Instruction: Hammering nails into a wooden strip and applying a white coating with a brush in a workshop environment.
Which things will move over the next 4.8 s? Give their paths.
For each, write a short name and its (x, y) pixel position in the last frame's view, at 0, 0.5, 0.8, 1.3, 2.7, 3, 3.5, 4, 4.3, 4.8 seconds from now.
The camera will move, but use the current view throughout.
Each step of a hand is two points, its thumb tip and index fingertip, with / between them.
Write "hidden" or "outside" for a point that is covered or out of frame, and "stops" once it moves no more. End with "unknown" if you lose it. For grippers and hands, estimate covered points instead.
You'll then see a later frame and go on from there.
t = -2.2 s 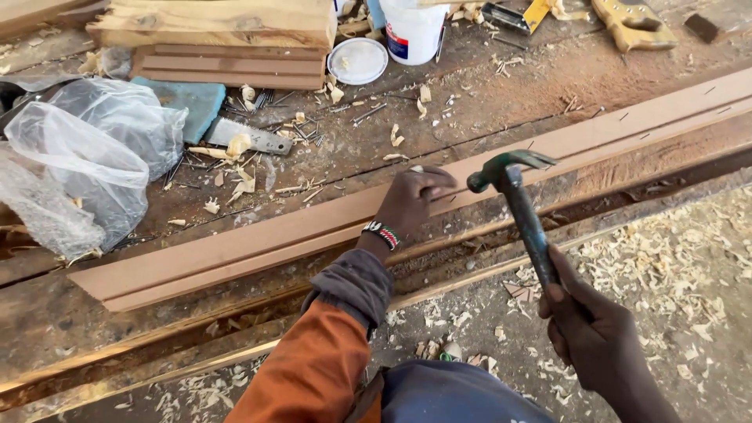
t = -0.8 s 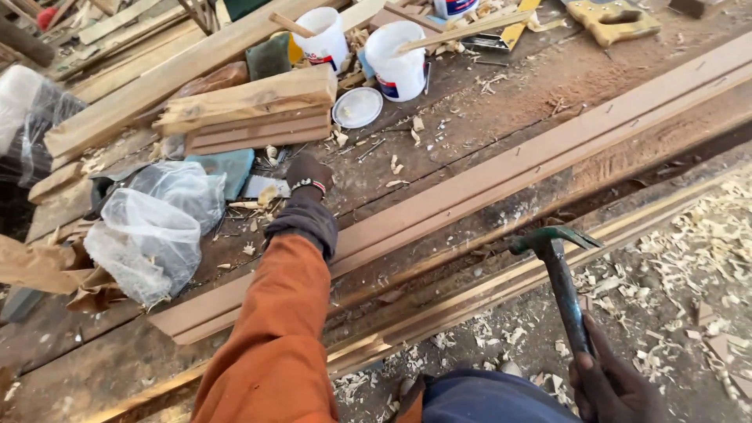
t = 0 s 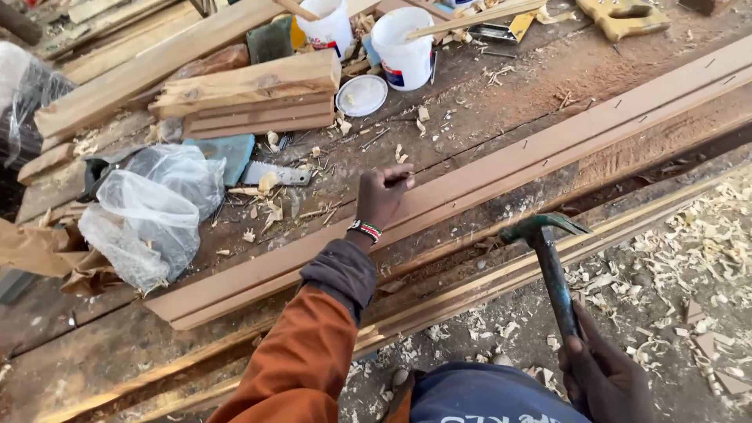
green claw hammer: (552, 268) (524, 236) (500, 205) (477, 180) (521, 278) (524, 279) (524, 280) (524, 281) (507, 289) (491, 251)
small steel nail: (399, 179) (423, 184) (424, 186) (428, 186) (436, 188) stops
small steel nail: hidden hidden hidden hidden hidden hidden (336, 175) (341, 234) (348, 238) (350, 241)
left hand: (413, 180)/(412, 168) (430, 186)/(434, 181) (434, 187)/(434, 183) (436, 187)/(441, 178) (323, 170)/(321, 172) (334, 176)/(326, 174) (342, 173)/(344, 165) (343, 237)/(349, 227) (346, 239)/(354, 233) (347, 240)/(355, 235)
right hand: (572, 346)/(580, 308) (552, 308)/(555, 263) (530, 260)/(525, 219) (524, 224)/(507, 190) (539, 333)/(533, 338) (542, 331)/(536, 338) (542, 334)/(535, 333) (540, 335)/(535, 328) (526, 338)/(532, 371) (498, 319)/(496, 312)

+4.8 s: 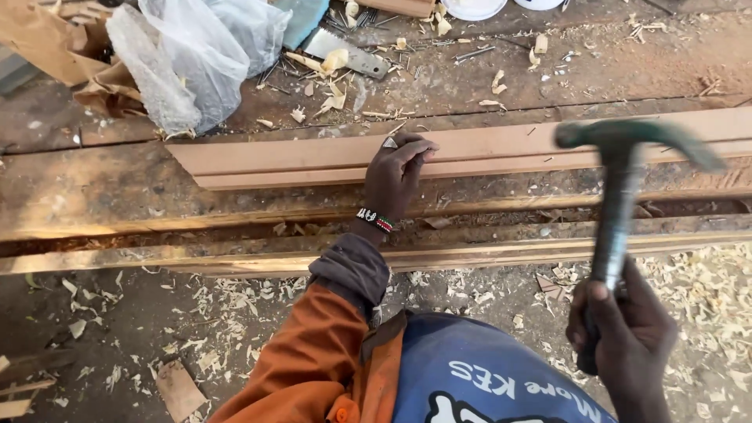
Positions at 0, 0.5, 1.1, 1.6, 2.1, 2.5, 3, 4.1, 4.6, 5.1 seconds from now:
green claw hammer: (615, 211) (567, 227) (494, 196) (544, 170) (556, 244) (599, 252) (619, 276) (611, 271) (568, 208) (553, 153)
small steel nail: (430, 150) (435, 164) (438, 167) (486, 158) stops
small steel nail: hidden hidden hidden hidden hidden hidden hidden (452, 108) (457, 124) (466, 132)
left hand: (427, 149)/(434, 147) (436, 164)/(436, 161) (429, 168)/(438, 159) (394, 150)/(402, 117) (428, 186)/(398, 128) (456, 83)/(449, 86) (409, 61)/(406, 51) (471, 108)/(475, 104) (471, 126)/(471, 125) (476, 135)/(473, 130)
right hand: (593, 284)/(584, 276) (569, 298)/(560, 268) (517, 273)/(521, 225) (541, 289)/(566, 225) (567, 311)/(577, 275) (599, 324)/(612, 287) (614, 347)/(631, 320) (611, 341)/(626, 309) (576, 280)/(584, 239) (569, 219)/(577, 182)

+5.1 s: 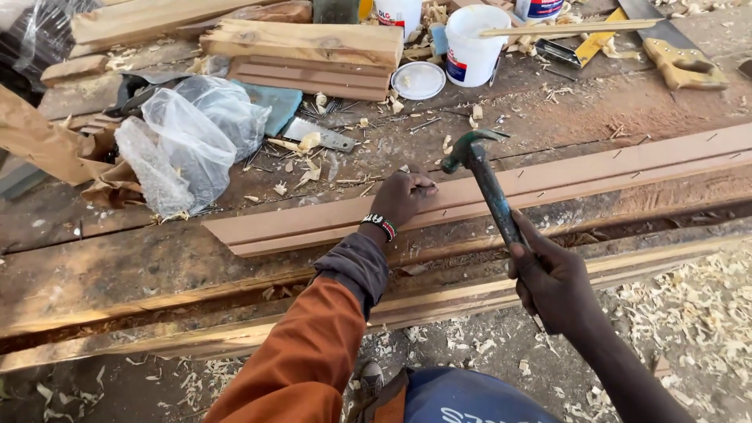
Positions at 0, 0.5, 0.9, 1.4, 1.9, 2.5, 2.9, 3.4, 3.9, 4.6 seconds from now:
green claw hammer: (493, 197) (502, 175) (494, 210) (531, 245) (521, 261) (524, 260) (522, 261) (520, 259) (524, 259) (523, 267)
small steel nail: hidden hidden hidden hidden hidden hidden hidden hidden (394, 134) (367, 216)
left hand: (435, 190)/(433, 185) (416, 179)/(433, 168) (398, 174)/(405, 156) (376, 113)/(381, 112) (379, 132)/(377, 127) (374, 133)/(368, 126) (380, 135)/(375, 107) (373, 141)/(371, 128) (399, 127)/(404, 126) (369, 219)/(374, 219)
right hand: (517, 249)/(518, 218) (536, 235)/(530, 191) (518, 256)/(512, 227) (545, 303)/(546, 271) (537, 317)/(538, 288) (539, 314)/(540, 285) (534, 317)/(537, 290) (534, 318)/(538, 287) (539, 318)/(542, 288) (537, 325)/(542, 288)

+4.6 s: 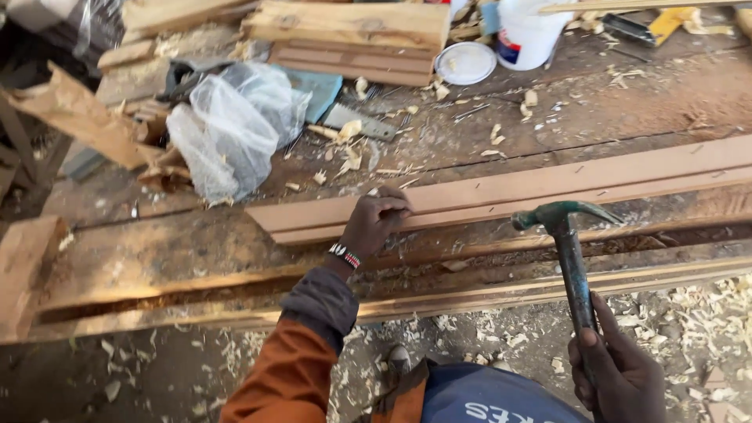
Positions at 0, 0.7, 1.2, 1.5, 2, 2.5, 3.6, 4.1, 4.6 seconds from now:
green claw hammer: (573, 273) (471, 248) (468, 246) (459, 242) (500, 206) (493, 266) (489, 281) (490, 286) hidden
left hand: (408, 212)/(413, 212) (403, 214)/(410, 218) (401, 218)/(409, 220) (388, 219)/(411, 219) (372, 200)/(377, 179) (379, 188)/(383, 183) (438, 123)/(434, 110) (437, 120)/(433, 112) (442, 113)/(428, 120)
right hand: (587, 336)/(594, 296) (502, 308)/(497, 270) (500, 306)/(494, 269) (492, 307)/(487, 264) (532, 285)/(527, 239) (519, 325)/(521, 290) (495, 342)/(509, 310) (505, 340)/(512, 311) unknown

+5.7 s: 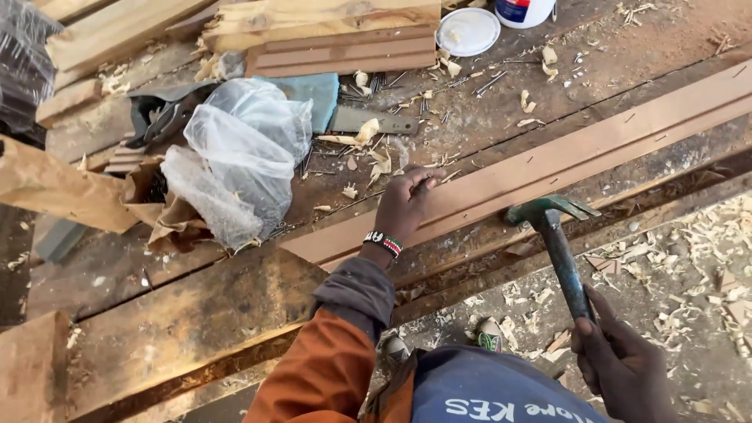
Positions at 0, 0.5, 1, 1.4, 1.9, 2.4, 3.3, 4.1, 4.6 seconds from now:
green claw hammer: (563, 262) (560, 252) (524, 205) (521, 197) (537, 206) (551, 266) (553, 281) (550, 271) (544, 267)
small steel nail: (425, 183) (435, 190) (442, 195) (442, 190) hidden hidden hidden (444, 199) (444, 199)
small steel nail: hidden hidden hidden hidden hidden hidden hidden (403, 166) (350, 245)
left hand: (435, 181)/(443, 176) (439, 192)/(443, 189) (446, 196)/(446, 191) (430, 194)/(443, 179) (398, 176)/(401, 163) (442, 124)/(435, 134) (455, 129)/(434, 120) (410, 160)/(412, 159) (362, 243)/(364, 242)
right hand: (585, 324)/(590, 290) (593, 321)/(591, 280) (566, 269)/(557, 224) (570, 253)/(557, 209) (573, 264)/(560, 227) (572, 329)/(580, 310) (581, 342)/(583, 326) (570, 336)/(579, 320) (571, 334)/(581, 319)

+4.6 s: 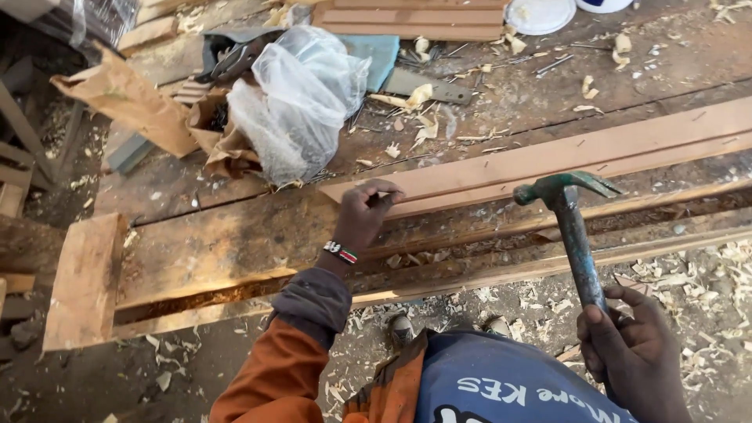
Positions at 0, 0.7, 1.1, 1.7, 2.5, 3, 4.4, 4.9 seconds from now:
green claw hammer: (577, 244) (519, 240) (481, 236) (424, 233) (427, 223) (426, 232) (482, 239) (524, 226)
small steel nail: (388, 194) (369, 211) (373, 212) (375, 215) hidden hidden hidden hidden
left hand: (400, 193)/(401, 194) (367, 211)/(372, 210) (361, 218)/(375, 212) (365, 216)/(376, 211) (367, 187)/(359, 183) (367, 187)/(361, 184) (350, 225)/(352, 214) (312, 218)/(307, 200)
right hand: (592, 311)/(605, 300) (547, 304)/(551, 274) (514, 297)/(510, 254) (471, 293)/(459, 250) (480, 279)/(463, 237) (481, 274)/(469, 233) (489, 297)/(504, 307) (516, 285)/(526, 302)

